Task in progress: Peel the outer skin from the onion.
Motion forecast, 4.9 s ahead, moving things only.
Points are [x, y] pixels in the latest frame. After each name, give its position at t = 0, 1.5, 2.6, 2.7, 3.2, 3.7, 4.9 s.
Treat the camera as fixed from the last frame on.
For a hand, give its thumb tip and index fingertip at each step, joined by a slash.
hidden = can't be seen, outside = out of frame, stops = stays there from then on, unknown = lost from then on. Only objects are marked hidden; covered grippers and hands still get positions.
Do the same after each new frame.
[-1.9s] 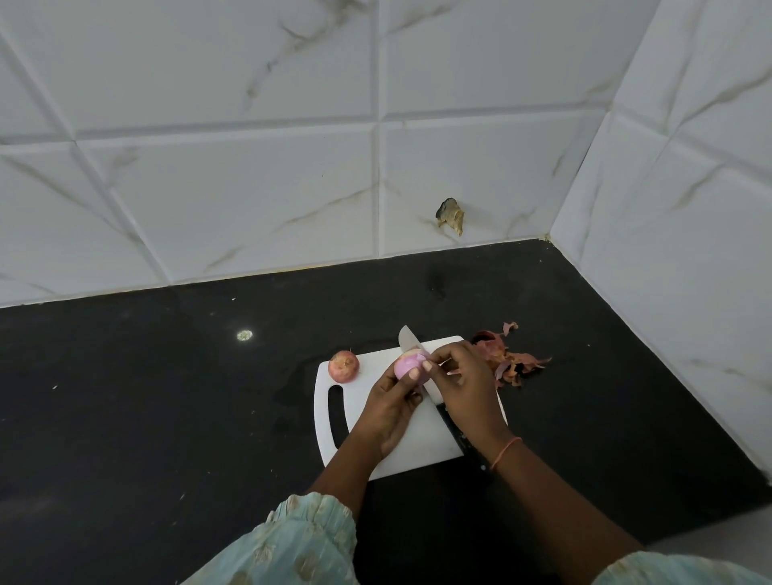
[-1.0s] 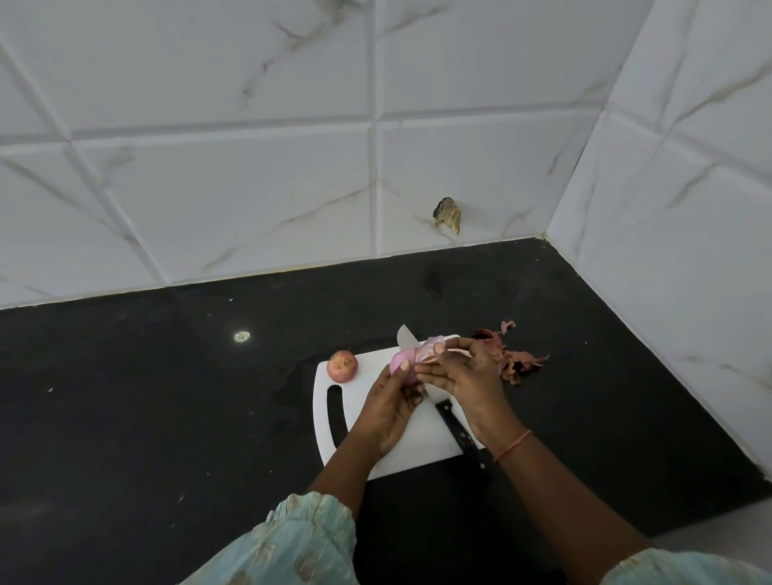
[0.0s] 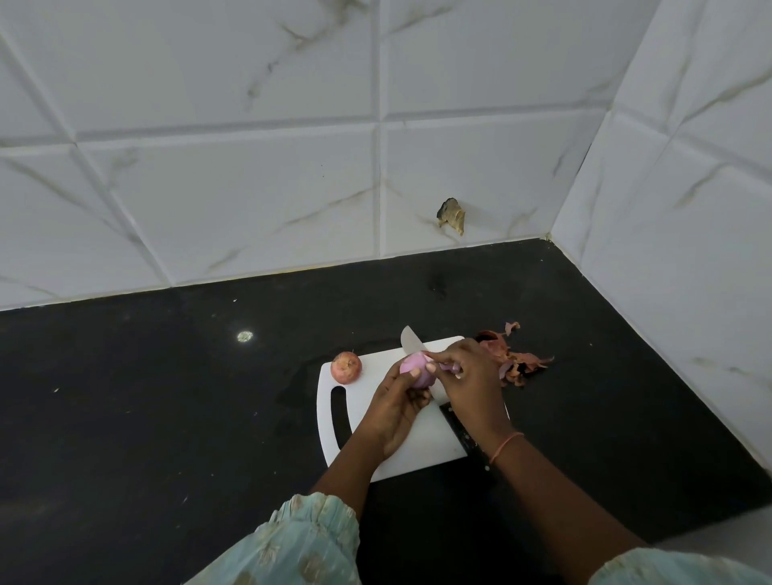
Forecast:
left hand: [422, 373]/[428, 360] [416, 370]/[420, 354] [428, 384]/[414, 350] [429, 384]/[414, 350] [435, 386]/[417, 356] [427, 372]/[420, 357] [397, 361]/[423, 367]
right hand: [433, 365]/[428, 356] [435, 370]/[436, 367] [428, 379]/[430, 375] [430, 377]/[435, 376] [438, 369]/[442, 376] [474, 359]/[461, 359] [423, 366]/[424, 362]

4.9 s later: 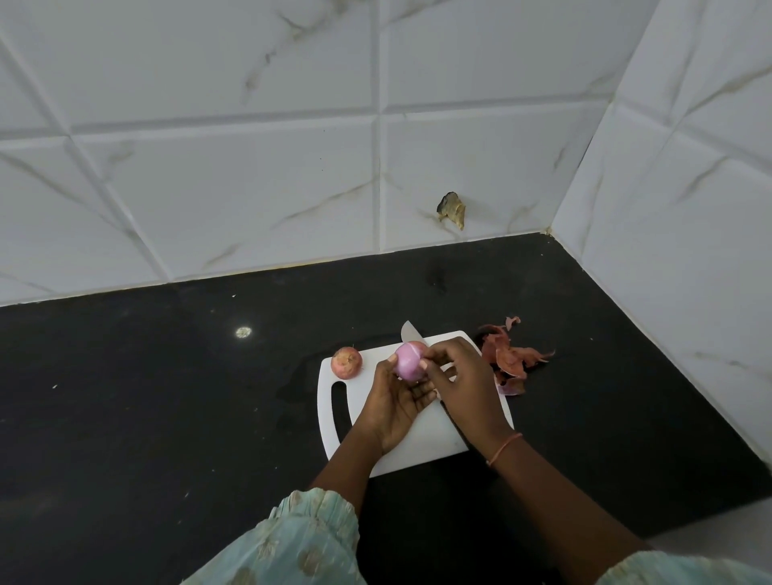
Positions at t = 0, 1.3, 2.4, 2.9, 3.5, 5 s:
left hand: [398, 356]/[423, 362] [429, 383]/[416, 338] [430, 387]/[417, 340] [428, 388]/[418, 342] [414, 367]/[419, 342] [403, 353]/[435, 361]
right hand: [424, 361]/[425, 357] [432, 360]/[433, 359] [438, 358]/[436, 362] [443, 358]/[449, 363] [443, 347]/[438, 339] [427, 367]/[421, 356]

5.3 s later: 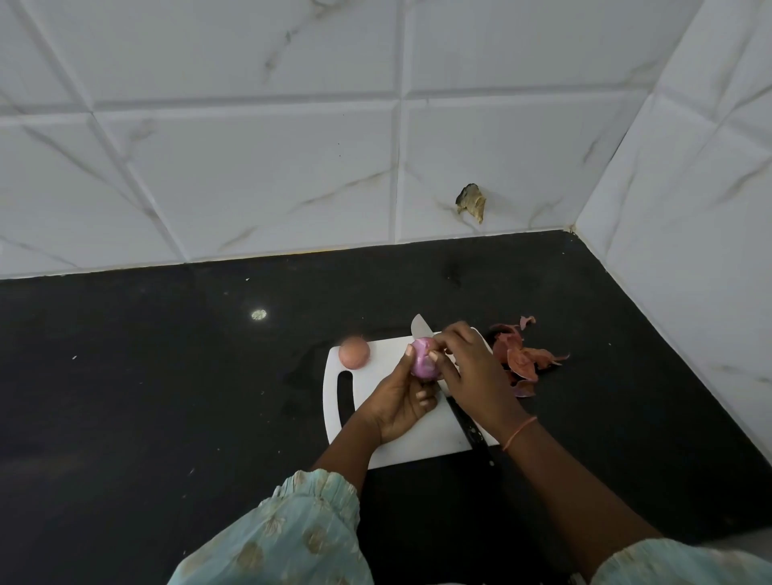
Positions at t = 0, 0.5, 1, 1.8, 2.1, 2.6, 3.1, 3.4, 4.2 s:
right hand: [436, 353]/[430, 344] [443, 341]/[438, 342] [437, 359]/[434, 359] [420, 362]/[432, 354] [431, 361]/[438, 361] [424, 362]/[438, 364] [428, 362]/[431, 361] [420, 371]/[428, 356] [471, 343]/[469, 342]

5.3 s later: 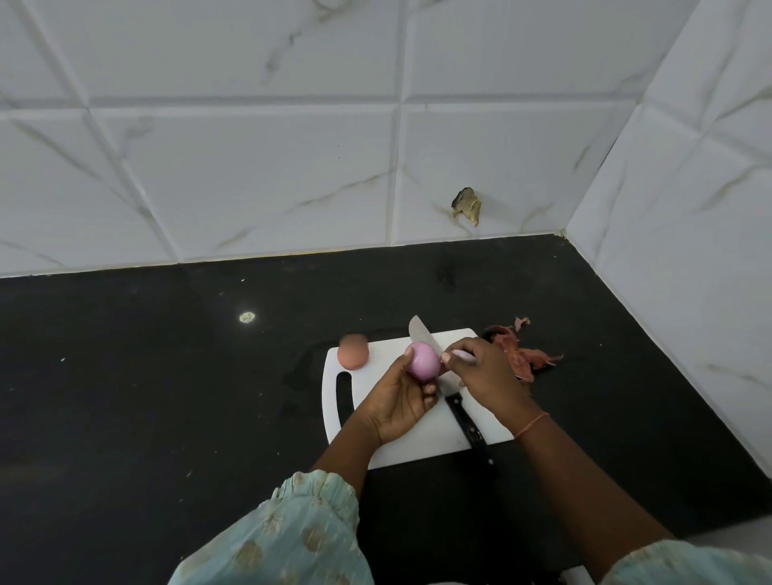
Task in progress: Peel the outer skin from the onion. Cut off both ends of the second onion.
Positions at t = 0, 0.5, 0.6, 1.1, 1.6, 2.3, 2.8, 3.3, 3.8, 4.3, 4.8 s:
purple onion: [422, 362] [415, 354] [420, 356] [438, 352] [430, 355] [419, 353] [404, 370] [418, 380] [393, 364] [350, 396] [367, 394]
black-handled kitchen knife: [450, 390] [450, 390] [450, 390] [450, 390] [450, 390] [450, 390] [457, 380] [536, 366] [588, 339] [450, 370] [443, 367]
left hand: [414, 350]/[440, 360] [399, 343]/[439, 361] [404, 345]/[445, 364] [434, 361]/[437, 351] [418, 348]/[441, 362] [397, 343]/[436, 359] [414, 367]/[390, 359] [435, 387]/[400, 363] [410, 386]/[391, 348] [362, 419]/[342, 381] [383, 414]/[359, 376]
right hand: [445, 354]/[445, 360] [449, 352]/[461, 325] [419, 375]/[423, 336] [451, 356]/[449, 335] [453, 355]/[452, 354] [495, 375]/[478, 377] [449, 406]/[449, 390] [530, 390]/[525, 372] [537, 380]/[547, 375] [449, 397]/[456, 408] [448, 392]/[458, 410]

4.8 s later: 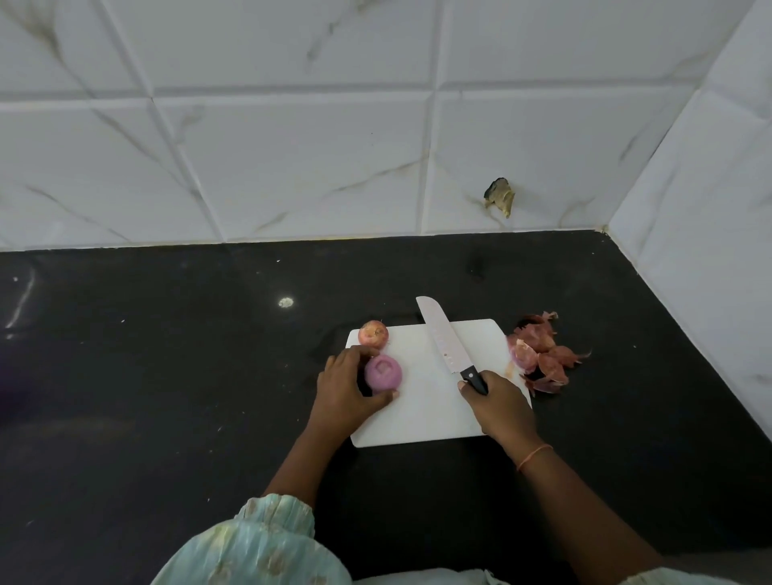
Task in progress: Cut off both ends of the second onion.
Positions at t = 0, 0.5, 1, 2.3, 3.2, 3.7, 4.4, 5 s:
small reddish-brown onion: [373, 334] [376, 329] [452, 331] [463, 334] [463, 353] [466, 353] stops
black-handled kitchen knife: [451, 346] [455, 345] [479, 335] [501, 341] [488, 342] [484, 345] [483, 346] [480, 360]
left hand: [397, 393]/[377, 356] [388, 331]/[383, 312] [467, 343]/[455, 319] [455, 326]/[475, 333] [474, 368]/[462, 335] [474, 365]/[467, 338] [481, 376]/[473, 346] [483, 373]/[466, 348]
right hand: [463, 379]/[472, 397] [464, 376]/[471, 394] [480, 370]/[480, 379] [495, 369]/[494, 371] [492, 379]/[500, 385] [494, 380]/[504, 373] [497, 384]/[502, 376] [494, 406]/[502, 391]

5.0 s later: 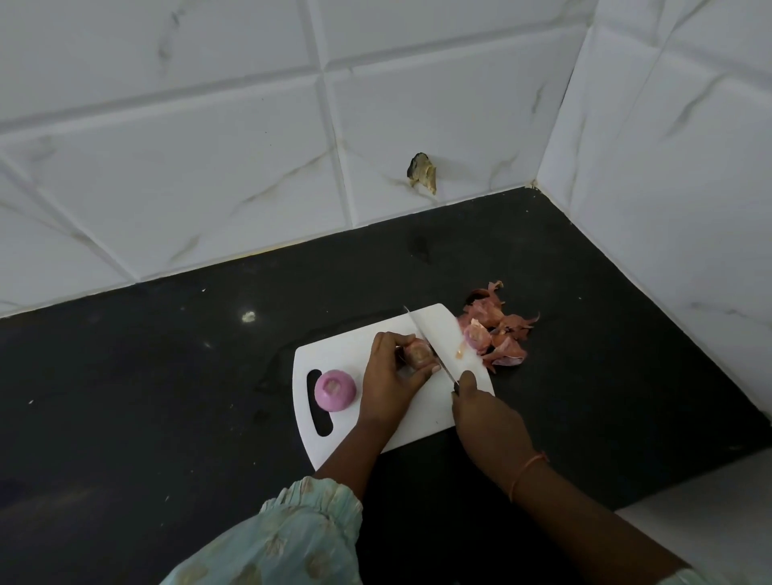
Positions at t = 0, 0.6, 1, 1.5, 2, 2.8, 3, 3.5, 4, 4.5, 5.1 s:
black-handled kitchen knife: [433, 350] [457, 330] [441, 333] [428, 318] stops
left hand: [437, 364]/[415, 342] [432, 363]/[410, 342] [433, 364]/[416, 342] [429, 363]/[412, 347] [430, 364]/[412, 346] [436, 364]/[421, 336] [431, 359]/[412, 336] [429, 355]/[408, 337] [433, 362]/[412, 339] [434, 364]/[413, 345] [423, 353]/[405, 335]
right hand: [455, 394]/[460, 376] [475, 370]/[487, 356] [444, 362]/[455, 351] [429, 350]/[426, 345] [438, 344]/[430, 341] [437, 335]/[434, 337] [440, 330]/[432, 335] [501, 316]/[499, 310] [424, 356]/[425, 334] [438, 352]/[430, 347] [495, 326]/[498, 316]

